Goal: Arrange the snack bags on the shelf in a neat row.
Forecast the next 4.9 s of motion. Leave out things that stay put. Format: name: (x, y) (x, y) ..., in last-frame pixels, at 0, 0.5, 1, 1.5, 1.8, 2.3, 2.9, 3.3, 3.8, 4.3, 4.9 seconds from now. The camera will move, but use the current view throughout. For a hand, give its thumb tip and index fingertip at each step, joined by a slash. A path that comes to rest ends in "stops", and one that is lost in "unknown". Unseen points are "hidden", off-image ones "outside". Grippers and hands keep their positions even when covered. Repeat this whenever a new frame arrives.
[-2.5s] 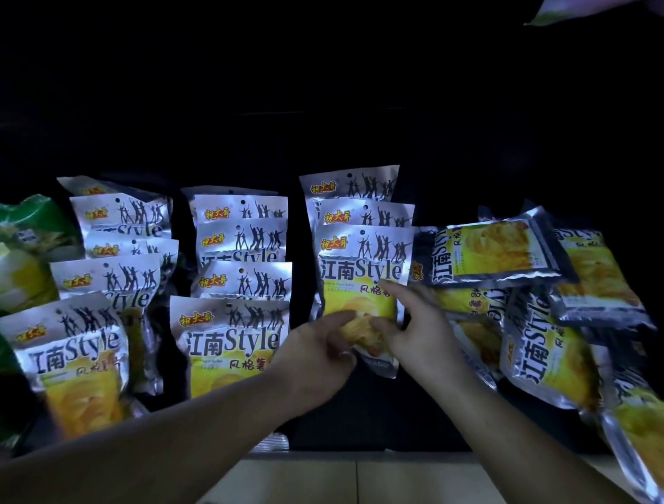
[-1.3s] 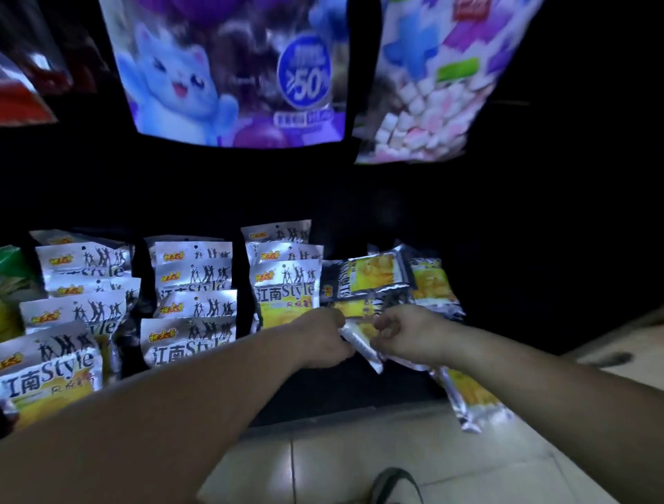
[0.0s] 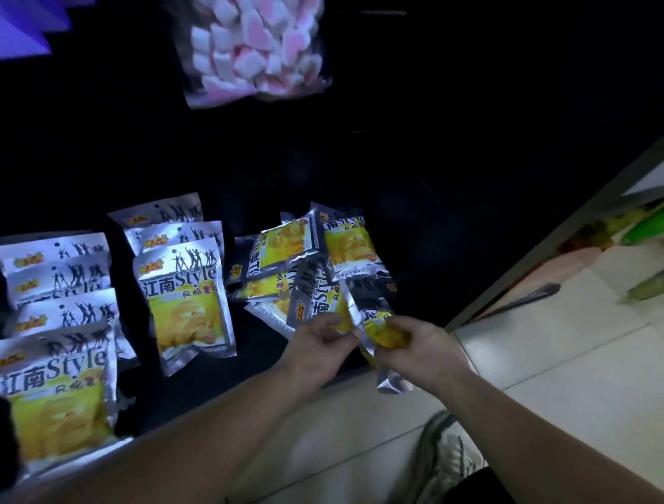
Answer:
silver and yellow chip bag: (378, 333) (272, 343) (243, 352) (256, 341) (254, 348) (256, 348) (255, 352) (231, 359) (202, 359) (195, 338) (195, 347)
left hand: (361, 330)/(348, 322) (217, 327)/(199, 331) (143, 354)/(136, 373) (171, 357)/(171, 353) (181, 384)/(178, 358) (185, 395)/(180, 359) (180, 425)/(180, 378) (139, 422)/(160, 354) (114, 435)/(134, 353) (135, 419)/(144, 351) (158, 421)/(158, 348)
right hand: (371, 351)/(378, 329) (256, 343)/(264, 313) (202, 349)/(216, 308) (230, 330)/(228, 304) (184, 375)/(216, 312) (202, 366)/(226, 309) (218, 365)/(233, 312) (204, 373)/(204, 321) (176, 379)/(176, 327) (192, 361)/(174, 323) (218, 372)/(191, 332)

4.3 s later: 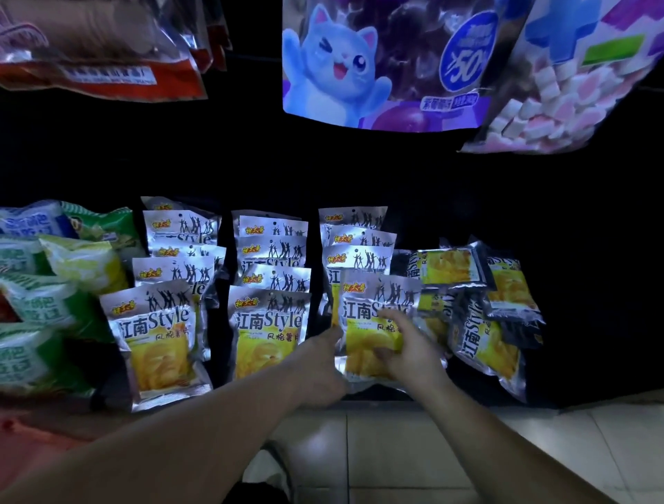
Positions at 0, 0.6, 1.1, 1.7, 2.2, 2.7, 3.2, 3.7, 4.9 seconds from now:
silver and yellow chip bag: (373, 330) (365, 336) (375, 340) (399, 321) stops
silver and yellow chip bag: (448, 267) (448, 267) (448, 267) (448, 267) (457, 268) (484, 291) (489, 301) (488, 315) (537, 353)
silver and yellow chip bag: (434, 303) (434, 303) (434, 303) (452, 302) hidden hidden hidden (458, 349) (441, 341)
silver and yellow chip bag: (490, 346) (490, 346) (490, 346) (515, 349) (600, 368) stops
silver and yellow chip bag: (510, 289) (510, 289) (510, 289) (510, 289) (516, 278) (532, 284) (523, 275) (532, 282) (532, 282)
left hand: (345, 383)/(344, 330) (352, 391)/(346, 330) (382, 371)/(363, 320) (470, 310)/(452, 288) (484, 275)/(453, 258) (497, 319)/(480, 280) (509, 335)/(496, 312) (460, 316)/(437, 283) (456, 327)/(465, 303)
right hand: (378, 350)/(374, 314) (380, 365)/(366, 324) (400, 345)/(400, 315) (487, 296)/(484, 304) (501, 281)/(499, 271) (496, 297)/(523, 264) (495, 309)/(499, 282) (504, 318)/(508, 295) (542, 314)/(535, 301)

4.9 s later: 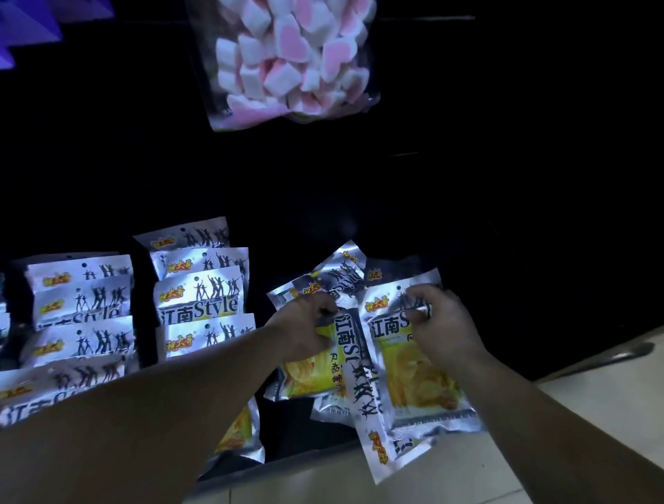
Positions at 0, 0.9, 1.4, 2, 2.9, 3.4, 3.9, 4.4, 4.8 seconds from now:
silver and yellow chip bag: (415, 358) (426, 356) (437, 386) (436, 415) (367, 347) (356, 349) (373, 356) (356, 353) (267, 348)
silver and yellow chip bag: hidden hidden (375, 367) (319, 395) (355, 242) (352, 232) (350, 240) (350, 237) (237, 231)
silver and yellow chip bag: (320, 283) (320, 283) (320, 283) (343, 297) (334, 273) stops
silver and yellow chip bag: (316, 366) (322, 381) (294, 390) stops
left hand: (328, 346)/(336, 314) (342, 336)/(346, 330) (364, 412)/(355, 374) (338, 297)/(359, 283) (304, 279)/(308, 282) (310, 260)/(296, 256) (317, 297)/(327, 271) (316, 299)/(329, 270) (213, 296)/(228, 266)
right hand: (415, 309)/(404, 296) (431, 312)/(419, 284) (430, 333)/(413, 304) (408, 351)/(446, 239) (379, 290)/(395, 263) (396, 278)/(389, 268) (386, 279)/(388, 255) (368, 281)/(377, 255) (356, 308)/(350, 295)

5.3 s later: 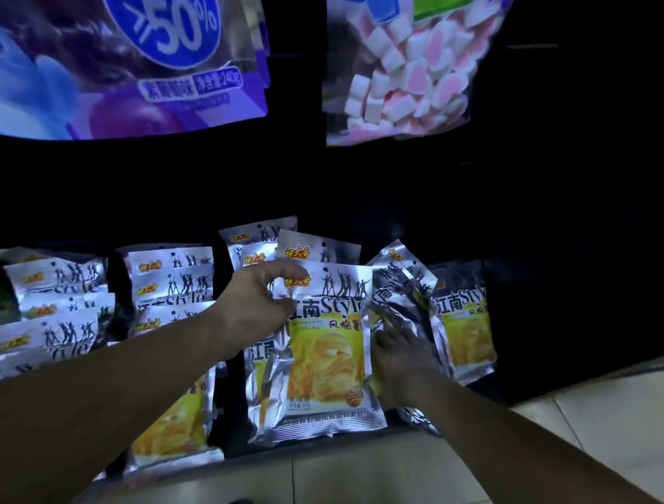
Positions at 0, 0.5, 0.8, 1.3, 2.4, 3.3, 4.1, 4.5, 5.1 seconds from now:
silver and yellow chip bag: (324, 351) (392, 397) (468, 379) (411, 268) (402, 246) (409, 251) (413, 268) (421, 247) (410, 240)
silver and yellow chip bag: (317, 249) (350, 254) (396, 252) (400, 200) (384, 183) (396, 199) (384, 229) stops
silver and yellow chip bag: (396, 275) (396, 275) (396, 275) (396, 275) (396, 275) (396, 275) (396, 275) (390, 298) (382, 297)
silver and yellow chip bag: (382, 358) (404, 312) (444, 310) (416, 316) (420, 349) stops
silver and yellow chip bag: (417, 416) (458, 383) (495, 380) (484, 382) stops
silver and yellow chip bag: (463, 324) (463, 324) (462, 308) (460, 275) (454, 271) stops
left hand: (294, 302)/(306, 278) (297, 301)/(312, 274) (326, 299)/(338, 273) (336, 247)/(355, 230) (341, 234)/(355, 217) (342, 244)/(354, 230) (374, 340)/(376, 327) (381, 345)/(385, 323) (381, 355)/(386, 323)
right hand: (364, 388)/(366, 326) (384, 339)/(398, 284) (456, 319)/(477, 285) (433, 297)/(436, 281) (409, 327)/(411, 327) (396, 302)/(395, 266) (420, 314)/(425, 290) (411, 318)/(401, 288) (388, 304)/(380, 280)

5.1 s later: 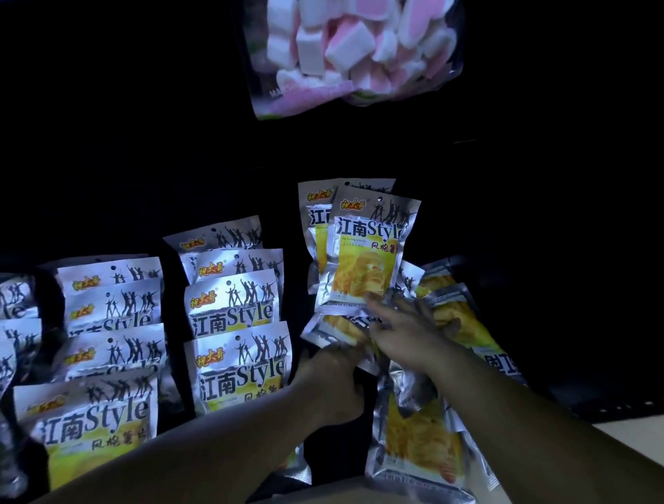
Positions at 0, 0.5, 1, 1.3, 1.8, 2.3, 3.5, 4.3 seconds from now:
silver and yellow chip bag: (365, 253) (373, 255) (386, 245) (437, 228) (437, 228) (437, 228) (378, 227) (397, 204)
silver and yellow chip bag: (348, 324) (353, 327) (364, 333) (334, 371) (364, 353) (403, 333) (308, 254) (341, 268)
left hand: (364, 383)/(372, 339) (366, 348)/(357, 320) (365, 350)/(370, 320) (338, 329)/(334, 335) (338, 347)/(348, 337) (342, 316)/(344, 306) (304, 262)/(303, 251) (329, 265)/(312, 267)
right hand: (371, 318)/(362, 288) (370, 312)/(365, 297) (374, 299)/(373, 285) (382, 295)/(378, 287) (369, 304)/(373, 274) (379, 297)/(394, 265) (383, 246)/(400, 230) (389, 264)/(399, 262)

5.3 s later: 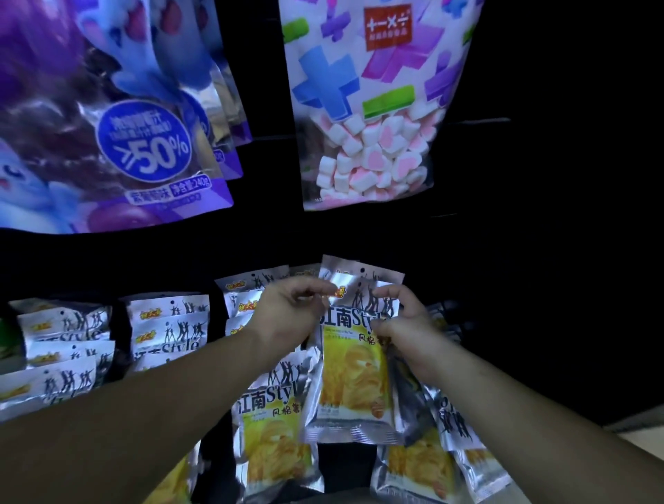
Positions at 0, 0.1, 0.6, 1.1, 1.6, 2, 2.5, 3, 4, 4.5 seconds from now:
silver and yellow chip bag: (361, 270) (350, 277) (300, 290) (296, 285) (308, 276) (343, 282) (373, 297) (376, 300) (383, 277) (394, 282)
silver and yellow chip bag: (304, 270) (304, 270) (304, 270) (304, 270) (304, 270) (304, 270) (304, 270) (304, 270) (304, 270) (334, 300)
silver and yellow chip bag: (353, 362) (349, 367) (317, 371) (321, 369) (328, 361) (329, 411) (327, 410) (344, 366) (370, 301) (382, 304)
silver and yellow chip bag: (413, 405) (413, 405) (391, 381) (380, 355) (400, 330) (377, 368) (382, 396) (392, 391) (396, 379) (407, 387)
left hand: (322, 299)/(333, 293) (315, 314)/(330, 307) (282, 316)/(290, 305) (285, 316)/(292, 303) (291, 309)/(299, 295) (346, 315)/(335, 303) (350, 345)/(345, 322) (338, 328)/(337, 320) (346, 319)/(338, 316) (332, 296)/(340, 289)
right hand: (372, 330)/(369, 299) (366, 330)/(365, 303) (382, 344)/(384, 344) (389, 361)/(381, 364) (416, 318)/(428, 311) (400, 368)/(401, 355) (382, 326)/(402, 318) (389, 333)/(393, 325) (414, 309)/(415, 299) (407, 320)/(390, 311)

